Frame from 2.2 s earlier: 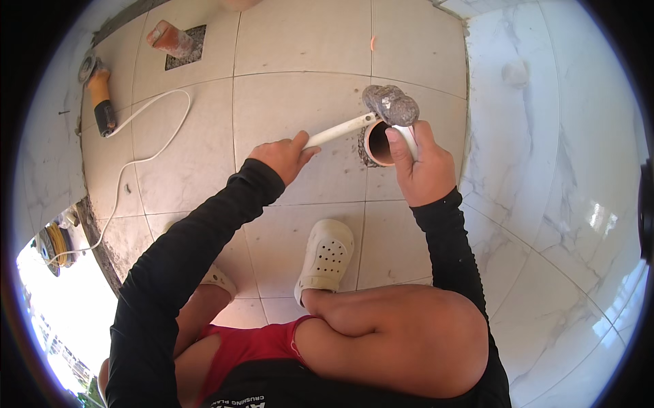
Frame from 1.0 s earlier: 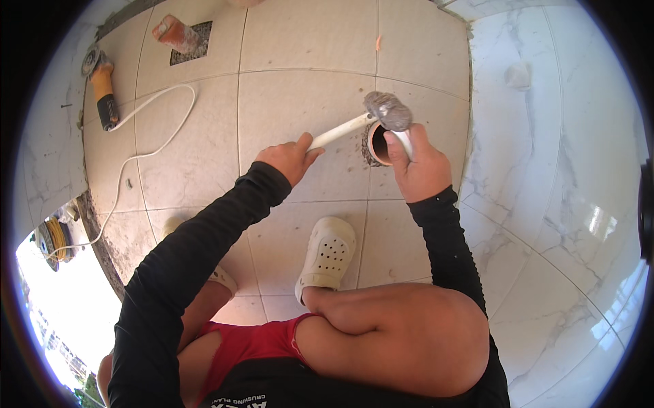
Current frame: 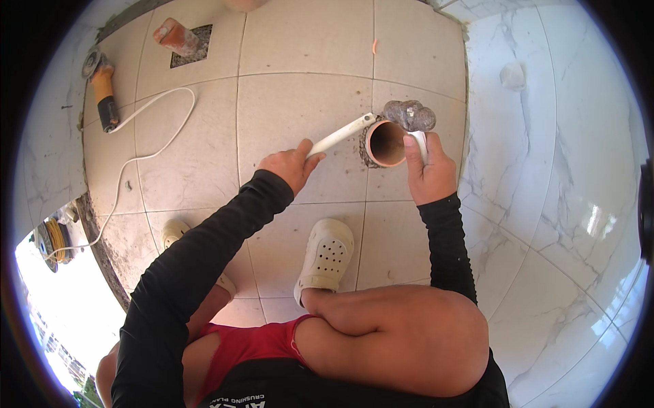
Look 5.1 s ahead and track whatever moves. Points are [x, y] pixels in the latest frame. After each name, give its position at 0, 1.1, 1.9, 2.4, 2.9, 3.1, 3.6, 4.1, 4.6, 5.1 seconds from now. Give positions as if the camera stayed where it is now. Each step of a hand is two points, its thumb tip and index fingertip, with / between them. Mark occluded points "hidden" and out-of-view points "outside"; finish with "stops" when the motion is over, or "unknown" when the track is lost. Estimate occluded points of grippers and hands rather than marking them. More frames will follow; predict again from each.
ball-peen hammer with white handle: [413, 129] [404, 134] [405, 134] [404, 135] [385, 132] [386, 135] [378, 132] [400, 112] [397, 117] [381, 131]
right hand: [408, 140]/[418, 142] [400, 147]/[412, 134] [403, 147]/[412, 144] [400, 148]/[410, 131] [379, 147]/[396, 144] [381, 150]/[397, 152] [374, 148]/[391, 141] [393, 127]/[412, 131] [390, 131]/[410, 135] [376, 143]/[395, 141]

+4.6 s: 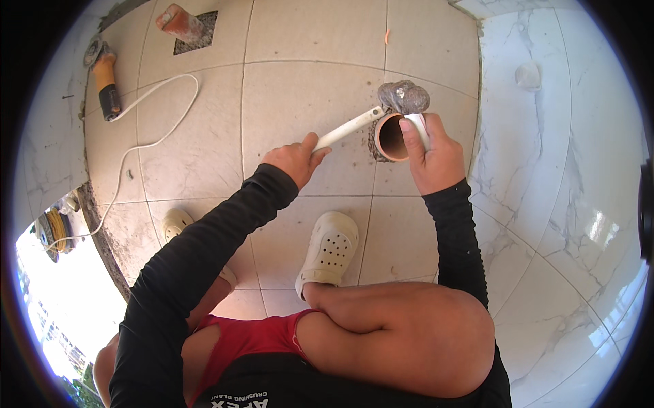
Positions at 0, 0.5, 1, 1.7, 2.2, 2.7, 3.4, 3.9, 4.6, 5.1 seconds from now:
ball-peen hammer with white handle: [410, 110] [392, 125] [425, 127] [417, 124] [417, 128] [411, 131] [406, 136] [427, 130] [397, 119] [402, 126]
right hand: [403, 125]/[422, 130] [387, 136]/[406, 135] [418, 139]/[430, 141] [410, 142]/[421, 129] [412, 142]/[423, 128] [408, 144]/[420, 123] [401, 150]/[415, 148] [422, 144]/[428, 146] [386, 130]/[403, 122] [393, 141]/[409, 136]

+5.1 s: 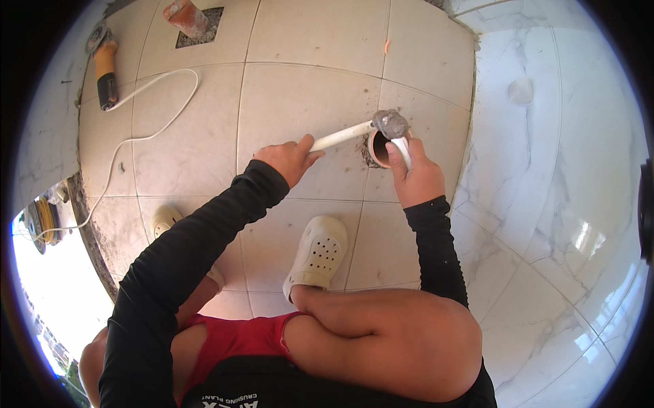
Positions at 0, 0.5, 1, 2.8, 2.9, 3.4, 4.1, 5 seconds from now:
ball-peen hammer with white handle: [396, 135] [413, 136] [413, 139] [382, 249] stops
white pipe with nail tip (chisel): [334, 138] [334, 135] [334, 135] [409, 164] [411, 161] [398, 149] [419, 144] [398, 145]
left hand: [316, 155]/[300, 148] [319, 152]/[302, 145] [316, 152]/[300, 146] [291, 204]/[297, 159] [272, 190]/[277, 137] [233, 160]/[244, 94] stops
right hand: [388, 148]/[403, 145] [405, 150]/[417, 142] [407, 151]/[415, 143] [397, 170]/[397, 169] [403, 170]/[401, 167] [405, 154]/[412, 141] [415, 153]/[422, 143] [396, 152]/[403, 139]

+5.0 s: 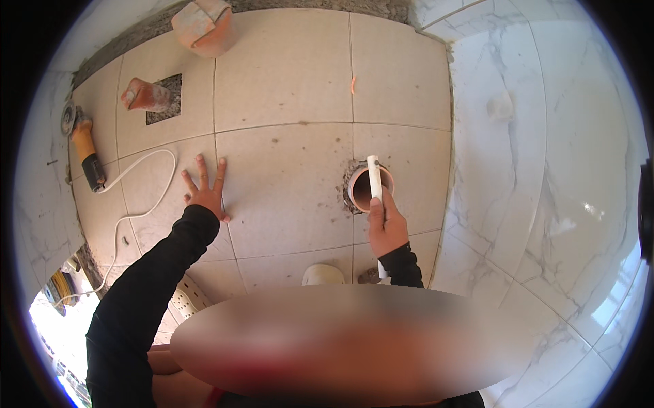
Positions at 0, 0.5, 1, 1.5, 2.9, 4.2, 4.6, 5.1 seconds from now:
white pipe with nail tip (chisel): [377, 191] [377, 189] [376, 190] [373, 190] [366, 194] [374, 193] [358, 207] [367, 209]
right hand: [375, 201]/[382, 182] [377, 195]/[386, 177] [372, 198]/[381, 184] [374, 195]/[381, 179] [361, 206]/[370, 190] [371, 202]/[374, 190] [359, 212]/[367, 195] [364, 219]/[372, 202]

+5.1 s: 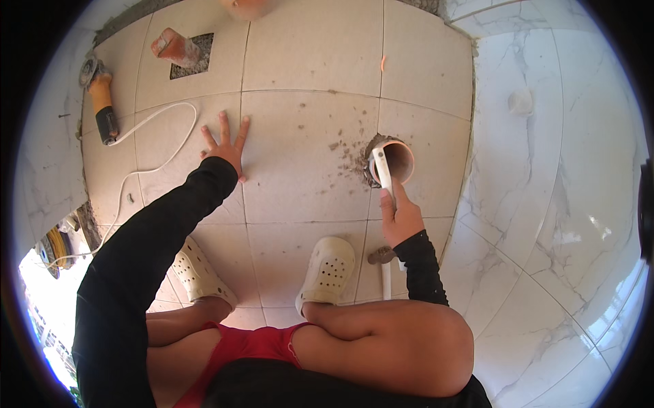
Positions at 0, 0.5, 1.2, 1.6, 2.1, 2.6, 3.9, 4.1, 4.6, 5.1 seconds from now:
white pipe with nail tip (chisel): [387, 183] [393, 188] [378, 188] [378, 192] [381, 195] [388, 191] [374, 224] [386, 225] [384, 221] [374, 218]
left hand: [239, 183]/[246, 120] [238, 183]/[247, 118] [239, 179]/[247, 116] [239, 179]/[248, 116] [240, 179]/[248, 116] [254, 154]/[260, 116] [237, 181]/[239, 113] stops
right hand: [384, 191]/[392, 176] [388, 200]/[395, 183] [376, 199]/[383, 183] [377, 204]/[386, 185] [379, 205]/[387, 186] [389, 205]/[396, 187] [370, 232]/[382, 217] [380, 232]/[390, 218] [376, 228]/[387, 215] [369, 226]/[379, 213]

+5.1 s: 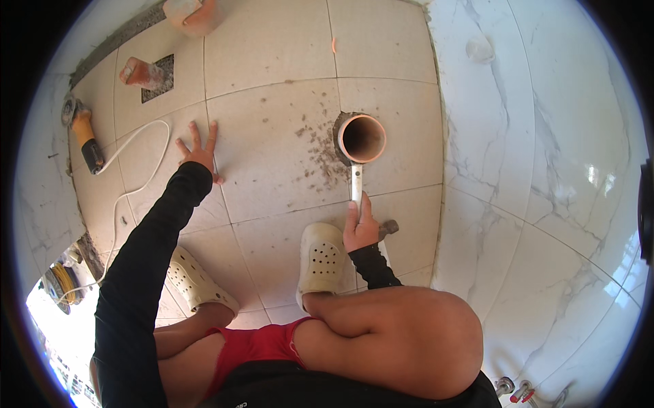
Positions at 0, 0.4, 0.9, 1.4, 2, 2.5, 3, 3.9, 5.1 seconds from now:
white pipe with nail tip (chisel): [357, 197] [353, 195] [349, 189] [343, 192] [357, 185] [362, 189] [410, 219] stops
left hand: [219, 186]/[210, 123] [218, 185]/[211, 123] [219, 185]/[211, 122] [220, 186]/[211, 122] [221, 186]/[211, 122] [219, 184]/[213, 122] [251, 101]/[255, 86] [321, 151]/[332, 138] [204, 173]/[207, 114]
right hand: [352, 206]/[361, 192] [350, 202]/[359, 188] [346, 197]/[355, 181] [339, 200]/[349, 181] [353, 186]/[359, 172] [360, 196]/[365, 183] [415, 217]/[423, 205] [333, 170]/[351, 162] [285, 172]/[328, 177]

